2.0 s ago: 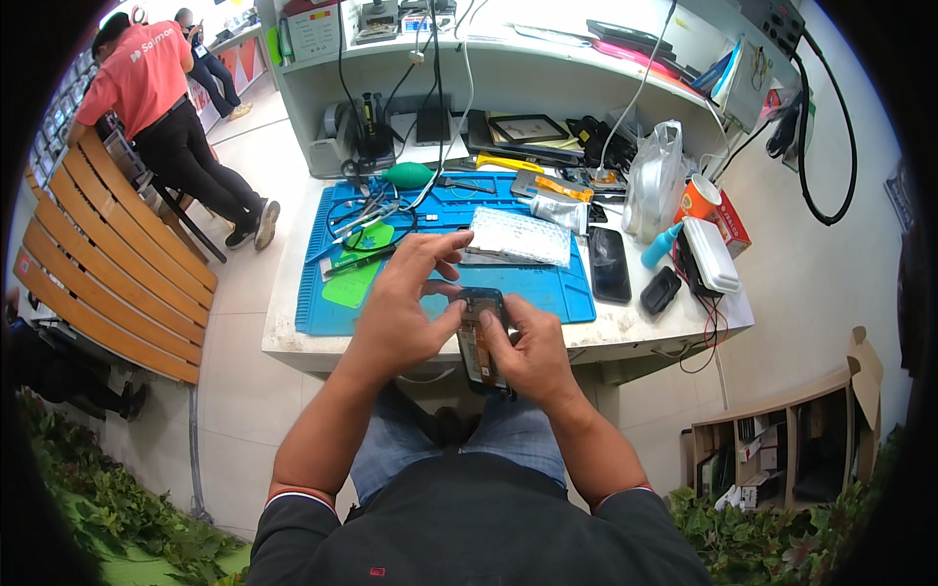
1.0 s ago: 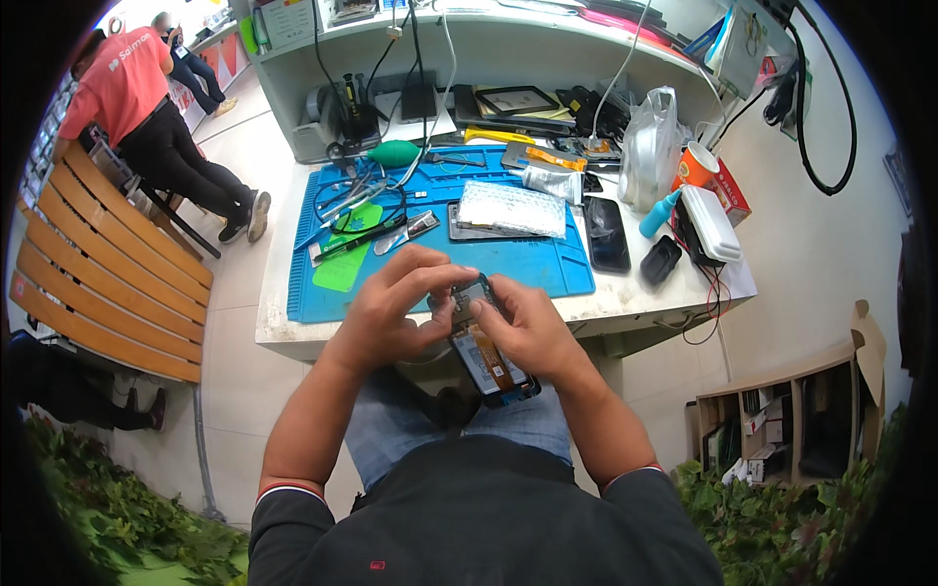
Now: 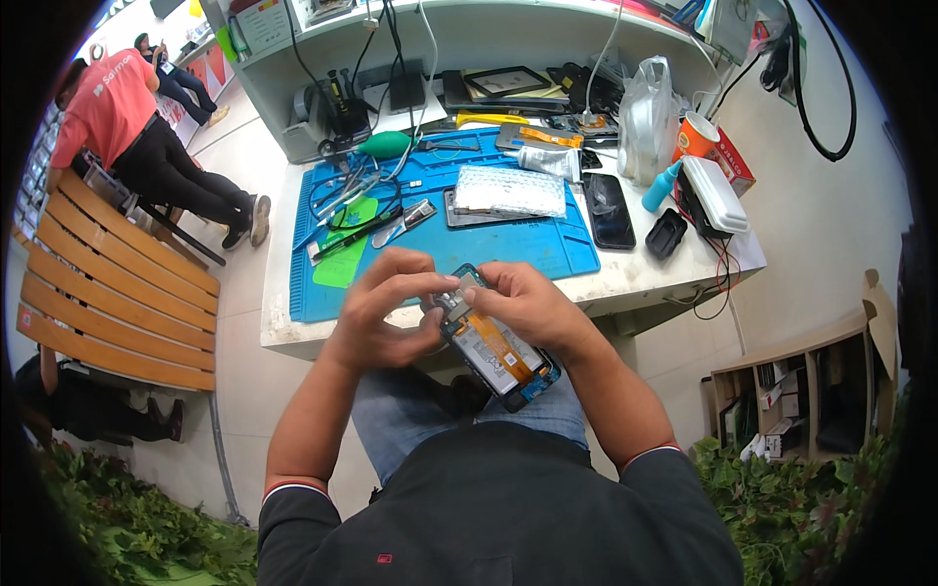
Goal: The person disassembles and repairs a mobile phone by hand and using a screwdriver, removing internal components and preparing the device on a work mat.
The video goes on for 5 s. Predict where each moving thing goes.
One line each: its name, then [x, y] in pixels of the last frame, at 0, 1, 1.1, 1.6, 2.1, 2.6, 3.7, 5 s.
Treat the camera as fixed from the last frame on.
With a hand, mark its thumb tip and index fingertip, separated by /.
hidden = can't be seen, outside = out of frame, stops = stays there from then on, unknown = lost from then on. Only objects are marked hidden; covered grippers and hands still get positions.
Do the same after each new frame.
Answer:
opened phone with exposed battery and orange ribbon cable: [495, 341] [496, 336] [495, 336] [495, 339] [498, 337] [498, 336] [504, 335] [478, 309]
left hand: [435, 314]/[452, 280] [438, 309]/[443, 275] [438, 308]/[443, 271] [451, 309]/[467, 262] [444, 307]/[479, 283] [449, 309]/[477, 261] [431, 323]/[438, 301] [308, 281]/[305, 240]
right hand: [462, 291]/[452, 303] [470, 298]/[489, 304] [471, 298]/[490, 304] [468, 308]/[482, 303] [470, 299]/[485, 300] [470, 295]/[483, 297] [478, 285]/[462, 294] [478, 262]/[467, 270]

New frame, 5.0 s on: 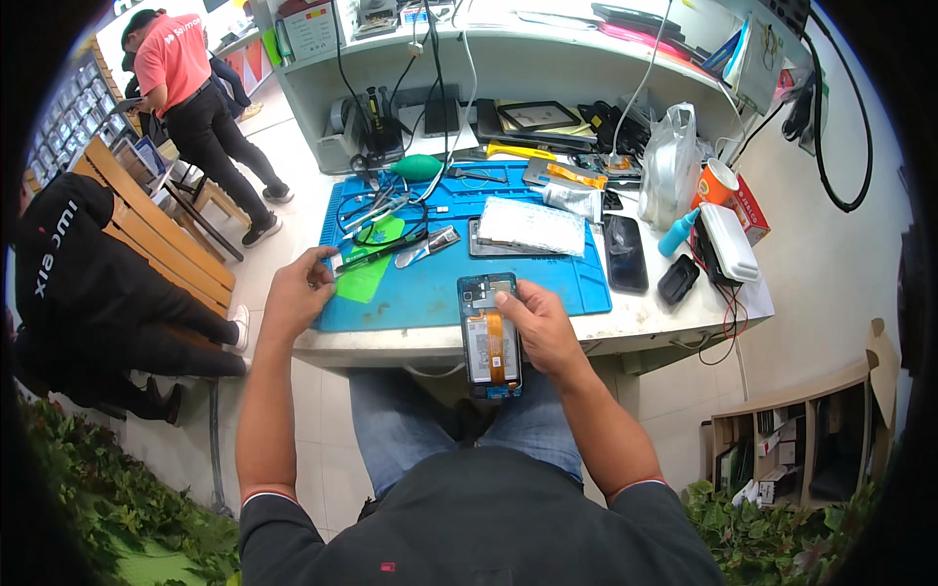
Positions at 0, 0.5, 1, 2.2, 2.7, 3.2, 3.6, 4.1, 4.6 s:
opened phone with exposed battery and orange ribbon cable: [491, 337] [487, 340] [488, 350] [536, 329] [557, 325] [558, 329] [552, 331] [549, 335] [494, 301]
bubble wrap sleeve: [532, 227] [532, 227] [532, 227] [532, 227] [530, 234] [523, 185] [512, 183] stops
left hand: [328, 290]/[330, 250] [384, 285]/[388, 273] [464, 338]/[461, 332] [491, 269]/[490, 232] [502, 231]/[523, 202] [510, 210]/[523, 202] [496, 240]/[499, 233] [490, 239]/[490, 232] [388, 280]/[386, 272]
right hand: [496, 293]/[485, 299] [496, 297]/[483, 301] [502, 307]/[484, 311] [550, 325]/[541, 300] [573, 321]/[560, 300] [575, 320]/[558, 299] [570, 324]/[554, 304] [563, 324]/[544, 306] [491, 293]/[471, 275]

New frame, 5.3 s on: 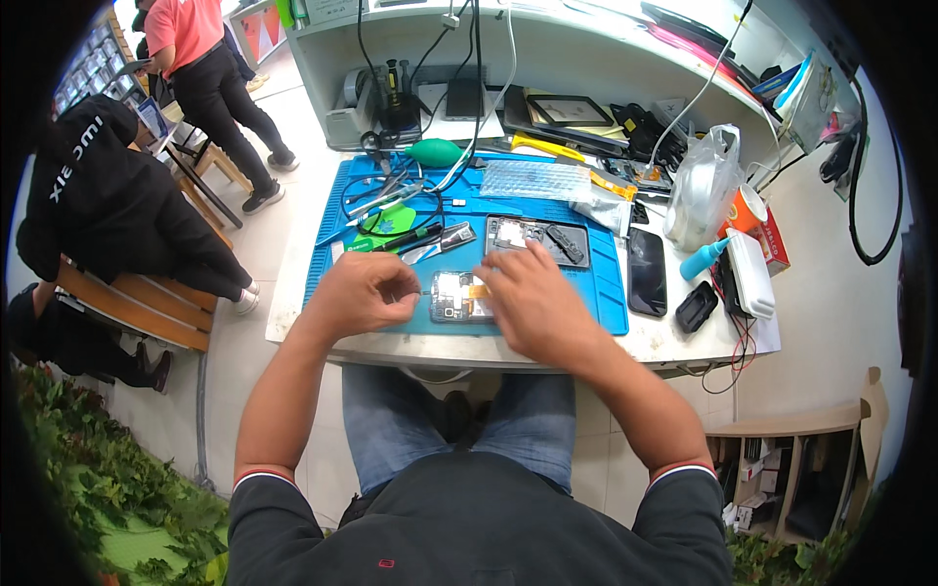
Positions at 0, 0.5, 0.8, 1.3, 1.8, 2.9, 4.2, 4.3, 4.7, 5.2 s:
left hand: [411, 298]/[410, 291] [423, 293]/[420, 285] [417, 294]/[416, 286] [423, 297]/[422, 288] [416, 299]/[423, 290] [414, 307]/[431, 296] [414, 298]/[436, 257] [427, 325]/[445, 264] [432, 329]/[450, 263] [448, 258]/[435, 260]
right hand: [491, 303]/[479, 268] [462, 346]/[475, 295] [452, 350]/[467, 290] [449, 365]/[468, 300] [448, 365]/[470, 298] [451, 371]/[454, 292] [517, 338]/[534, 295] [536, 328]/[549, 294] [540, 325]/[547, 300] [572, 256]/[575, 244]

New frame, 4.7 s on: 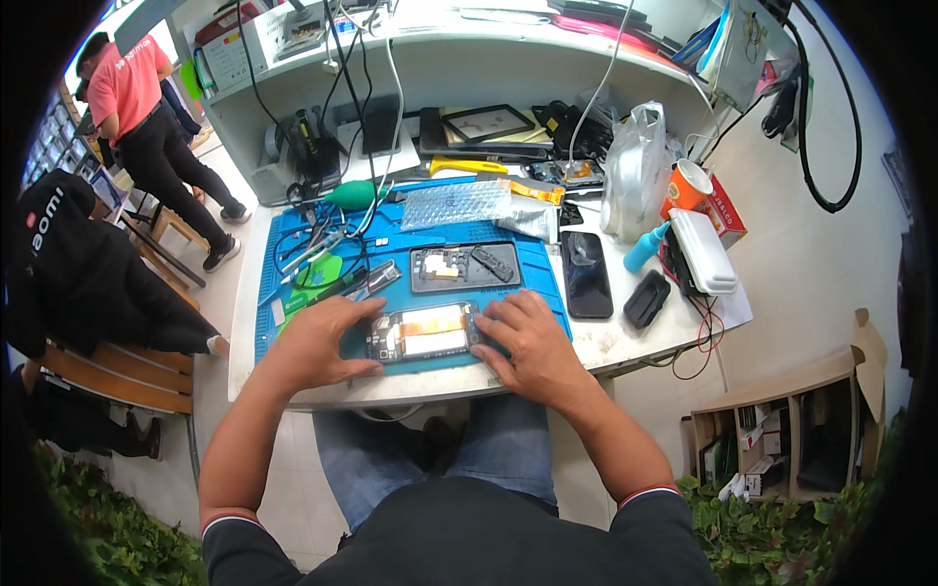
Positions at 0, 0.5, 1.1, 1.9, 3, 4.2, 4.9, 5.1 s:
small black speaker module: [492, 264] [490, 262] [484, 262] [486, 236] [475, 298] [473, 326] stops
left hand: [376, 369]/[381, 303] [374, 300]/[364, 304] [379, 294]/[377, 283] [480, 220]/[474, 224] [471, 287]/[471, 275] [467, 304]/[463, 295] [447, 273]/[459, 263] [433, 310]/[462, 297]
right hand: [480, 348]/[482, 323] [505, 272]/[508, 259] [498, 275]/[507, 269] [495, 246]/[499, 244] [523, 315]/[518, 298] [480, 367]/[475, 341] [470, 369]/[473, 338] [466, 369]/[471, 338]

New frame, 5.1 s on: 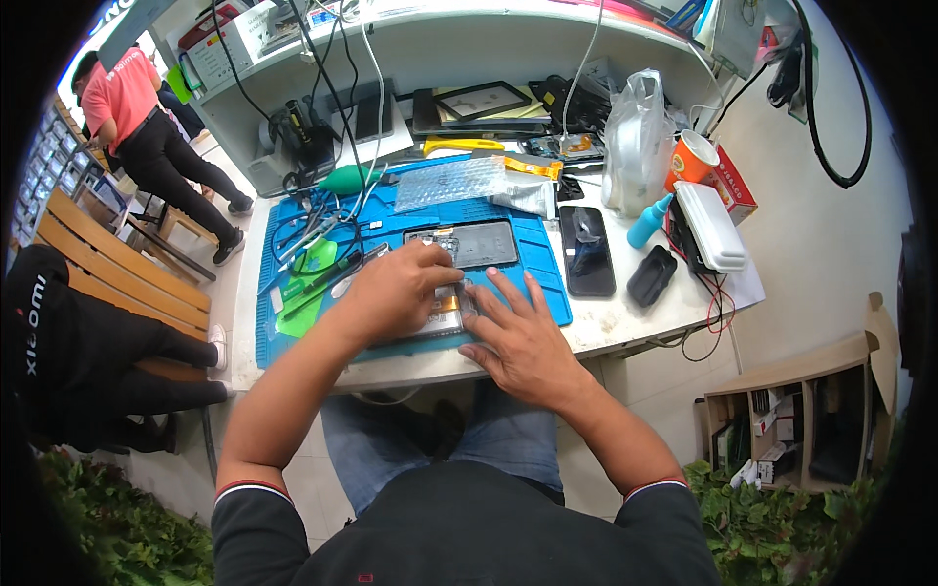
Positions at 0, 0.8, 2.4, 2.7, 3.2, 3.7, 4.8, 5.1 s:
black motherboard cover plate: [438, 240] [443, 244] [370, 318] [378, 315] stops
left hand: [429, 292]/[458, 278] [437, 267]/[455, 239] [360, 308]/[368, 282] [372, 307]/[379, 283] [373, 311]/[379, 289] [380, 312]/[379, 288] [383, 317]/[387, 291] [384, 323]/[382, 291]
right hand: [464, 352]/[469, 320] [466, 332]/[470, 322] [471, 335]/[431, 307] [463, 346]/[421, 315] [445, 361]/[410, 326] [422, 386]/[403, 335] [415, 389]/[401, 335] [409, 389]/[401, 332]

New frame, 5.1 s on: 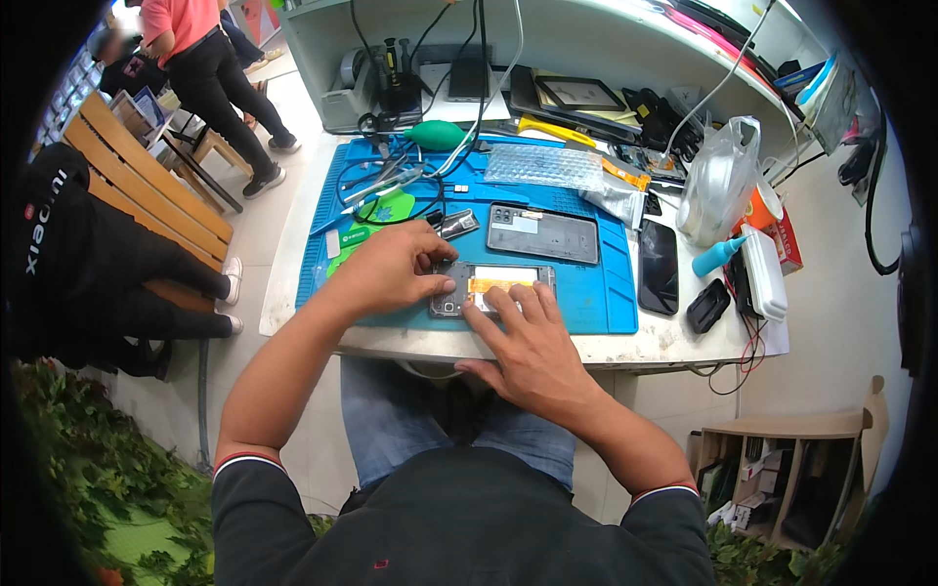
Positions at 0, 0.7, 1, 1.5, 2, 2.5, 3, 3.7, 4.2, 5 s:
opened phone with exposed battery and orange ribbon cable: [492, 290] [492, 290] [492, 290] [492, 290] [492, 290] [474, 290] [465, 289] [472, 289] [491, 293] [484, 271]
black motherboard cover plate: [448, 290] [448, 291] [448, 291] [447, 293] [448, 293] [452, 288] [451, 288] [457, 287] [456, 281] [488, 256]
left hand: [450, 292]/[451, 258] [434, 327]/[460, 264] [434, 322]/[460, 268] [435, 323]/[461, 271] [431, 326]/[435, 287] [429, 308]/[443, 265] [433, 315]/[441, 237] [439, 314]/[443, 232] [444, 323]/[425, 274] [450, 278]/[444, 249]
right hand: [464, 366]/[470, 306] [461, 362]/[471, 306] [460, 360]/[468, 304] [461, 371]/[471, 311] [475, 375]/[470, 312] [467, 320]/[472, 292] [461, 317]/[457, 271] [468, 314]/[457, 265] [466, 314]/[462, 256] [507, 267]/[506, 238]

